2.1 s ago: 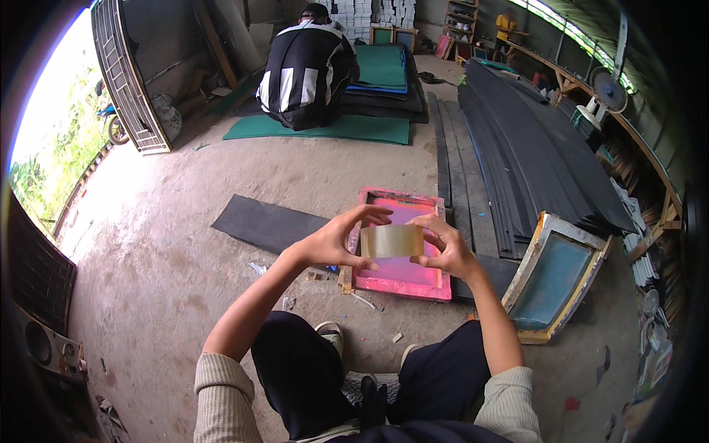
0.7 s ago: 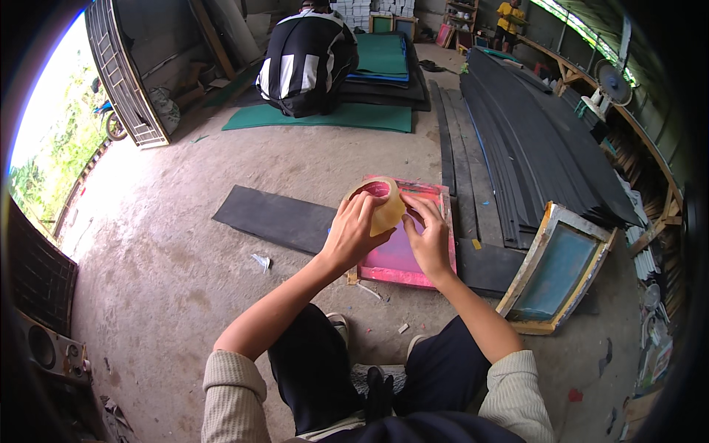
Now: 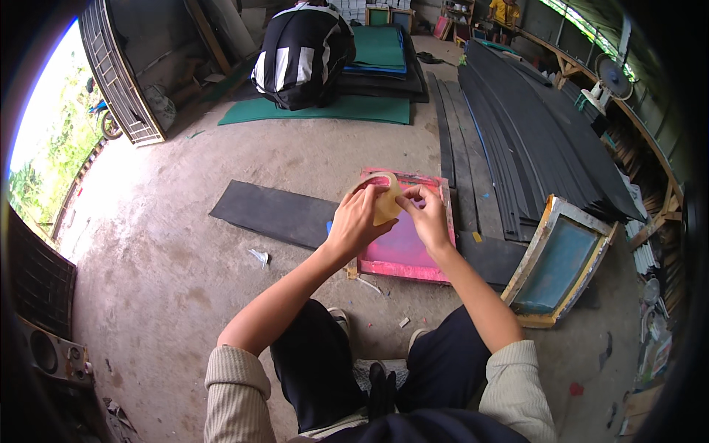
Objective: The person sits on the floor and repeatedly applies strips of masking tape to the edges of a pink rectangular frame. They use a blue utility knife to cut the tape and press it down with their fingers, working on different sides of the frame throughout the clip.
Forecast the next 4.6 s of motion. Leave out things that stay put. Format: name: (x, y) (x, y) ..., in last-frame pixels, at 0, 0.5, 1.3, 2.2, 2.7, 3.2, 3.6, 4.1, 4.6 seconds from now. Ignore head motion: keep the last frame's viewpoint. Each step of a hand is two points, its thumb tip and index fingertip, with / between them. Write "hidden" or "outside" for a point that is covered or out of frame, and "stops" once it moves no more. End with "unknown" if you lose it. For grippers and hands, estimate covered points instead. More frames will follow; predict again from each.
roll of clear tape: (379, 197) (394, 220) (340, 242) (330, 248) (323, 259) (324, 262) (324, 261) (327, 264) (332, 264)
left hand: (396, 223)/(382, 191) (402, 237)/(385, 222) (348, 241)/(338, 238) (324, 234)/(312, 243) (332, 255)/(319, 254) (331, 257)/(320, 256) (333, 256)/(323, 256) (331, 253)/(323, 258) (335, 256)/(324, 262)
right hand: (396, 199)/(401, 199) (412, 210)/(414, 211) (451, 269)/(453, 270) (441, 284)/(456, 285) (446, 285)/(460, 284) (448, 287)/(463, 293) (433, 273)/(446, 276) (345, 280)/(354, 258) (333, 242)/(340, 231)

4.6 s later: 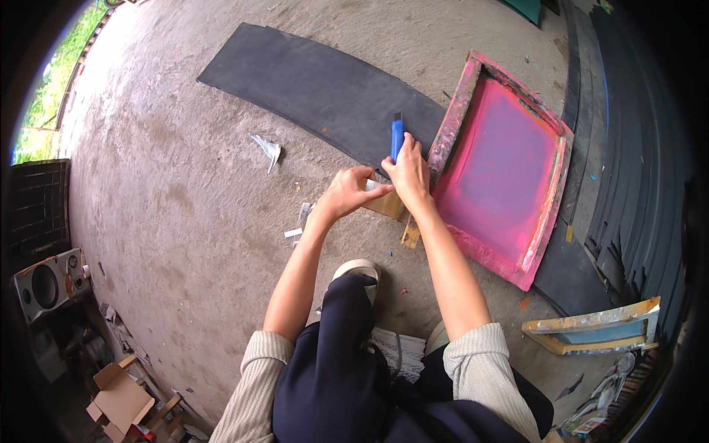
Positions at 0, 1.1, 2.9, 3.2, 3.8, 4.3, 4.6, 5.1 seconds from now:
roll of clear tape: (382, 199) (379, 197) (363, 135) stops
blue utility knife: (397, 142) (402, 284) (394, 144) stops
strip of clear tape: hidden hidden (476, 236) (469, 241) (502, 258) (583, 277) (607, 304) (587, 261)
left hand: (391, 189)/(368, 186) (387, 184)/(364, 182) (416, 211)/(424, 193) (417, 211)/(418, 201) (438, 213)/(432, 201) (516, 208)/(505, 175) (541, 215)/(519, 190) (510, 165)/(497, 161)
right hand: (390, 154)/(407, 139) (396, 275)/(403, 278) (521, 264)/(523, 255) (512, 266)/(516, 262) (554, 281)/(556, 280) (619, 309)/(621, 304) (635, 337)/(637, 331) (626, 303)/(631, 294)

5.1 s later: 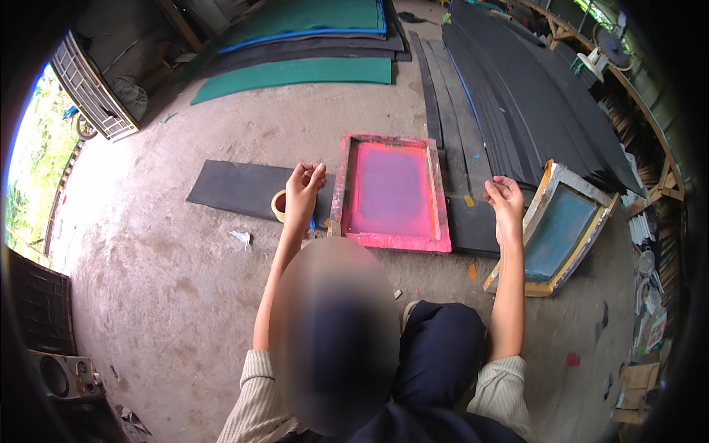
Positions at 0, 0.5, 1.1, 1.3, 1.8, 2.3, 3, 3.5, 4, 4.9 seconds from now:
strip of clear tape: (405, 179) (398, 204) (387, 206) (389, 205) (396, 219) (389, 237) (387, 243) stops
left hand: (321, 166)/(322, 170) (337, 189)/(335, 190) (334, 192)/(322, 187) (325, 191)/(318, 190) (337, 198)/(334, 208) (344, 225)/(335, 225) (338, 236)/(334, 232) (342, 240)/(336, 233) (342, 240)/(336, 234) (353, 254)/(373, 223)
right hand: (486, 183)/(494, 178) (466, 201)/(469, 196) (452, 207)/(445, 205) (459, 207)/(455, 207) (458, 207)/(465, 203) (439, 232)/(447, 228) (438, 241)/(438, 236) (436, 241)/(436, 238) (440, 243)/(441, 237) (386, 257)/(384, 245)

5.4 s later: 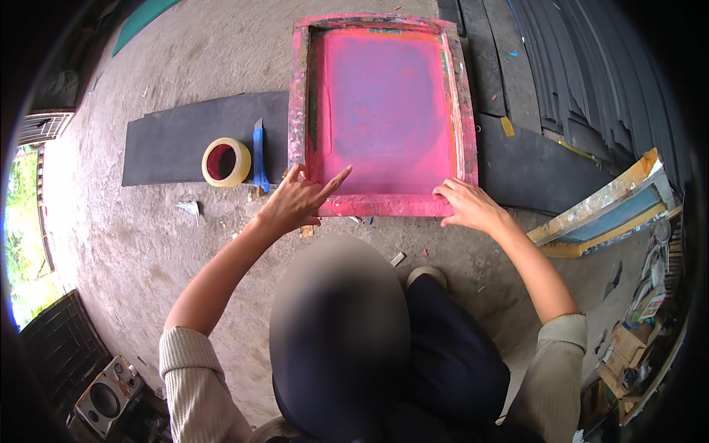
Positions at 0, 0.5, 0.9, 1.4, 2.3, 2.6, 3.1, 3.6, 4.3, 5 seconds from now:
left hand: (324, 214)/(350, 169) (312, 211)/(343, 164) (312, 201)/(315, 183) (311, 207)/(314, 197) (305, 221)/(322, 204) (322, 219)/(336, 192) (363, 233)/(347, 192) (366, 227)/(348, 186) (315, 196)/(314, 184) (338, 193)/(334, 181)
right hand: (447, 221)/(440, 192) (450, 214)/(442, 179) (459, 202)/(454, 187) (465, 203)/(458, 198) (465, 218)/(454, 205) (442, 216)/(436, 195) (404, 221)/(407, 195) (408, 216)/(424, 188) (452, 198)/(457, 190) (449, 194)/(445, 192)

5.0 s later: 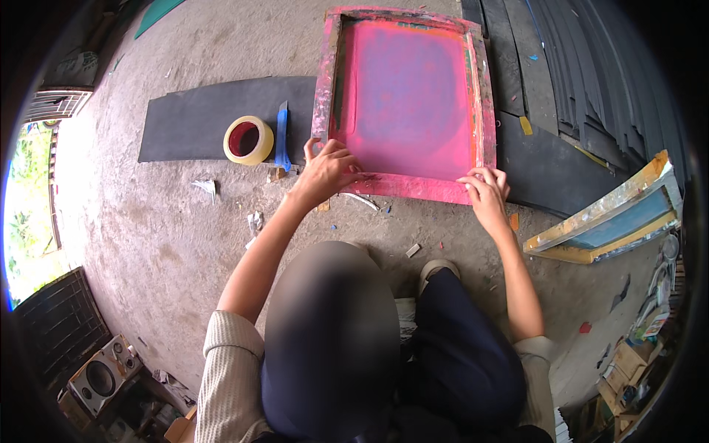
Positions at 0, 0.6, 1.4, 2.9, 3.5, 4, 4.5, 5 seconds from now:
pink screen-printing frame: (404, 102) (404, 102) (404, 102) (404, 102) (407, 105) (409, 104) outside hidden
strip of clear tape: (405, 183) (401, 182) (397, 186) (408, 193) (412, 191) (406, 198) (600, 122) (631, 94)
left hand: (358, 179)/(354, 166) (345, 176)/(343, 168) (321, 178)/(314, 154) (355, 182)/(351, 172) (331, 173)/(323, 154) (327, 173)/(304, 141) (357, 93)/(269, 60) (354, 23)/(103, 80)
right hand: (467, 187)/(463, 185) (453, 181)/(451, 169) (340, 215)/(336, 177) (467, 201)/(469, 194) (485, 187)/(506, 163) (480, 184)/(503, 167) (642, 106)/(653, 134) (554, 79)/(576, 78)

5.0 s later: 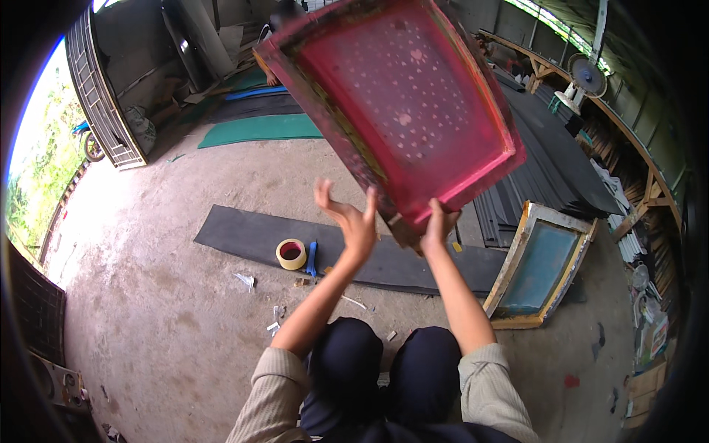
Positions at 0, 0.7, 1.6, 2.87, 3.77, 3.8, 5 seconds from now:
roll of clear tape: (291, 254) (291, 254) (291, 254) (355, 226) (395, 238) (398, 240) (392, 256)
pink screen-printing frame: (397, 109) (398, 255) stops
strip of clear tape: (471, 186) (457, 244) (448, 247) hidden hidden hidden hidden
left hand: (378, 189)/(329, 177) (336, 259)/(323, 251) (301, 271)/(295, 258) (327, 224)/(337, 228) (371, 229)/(382, 219) (374, 232)/(385, 220) (388, 251)/(384, 241)
right hand: (435, 199)/(453, 196) (456, 278)/(471, 267) (405, 254)/(404, 242) (381, 246)/(375, 209) (403, 263)/(409, 227) (404, 262)/(409, 228) (401, 273)/(398, 242)

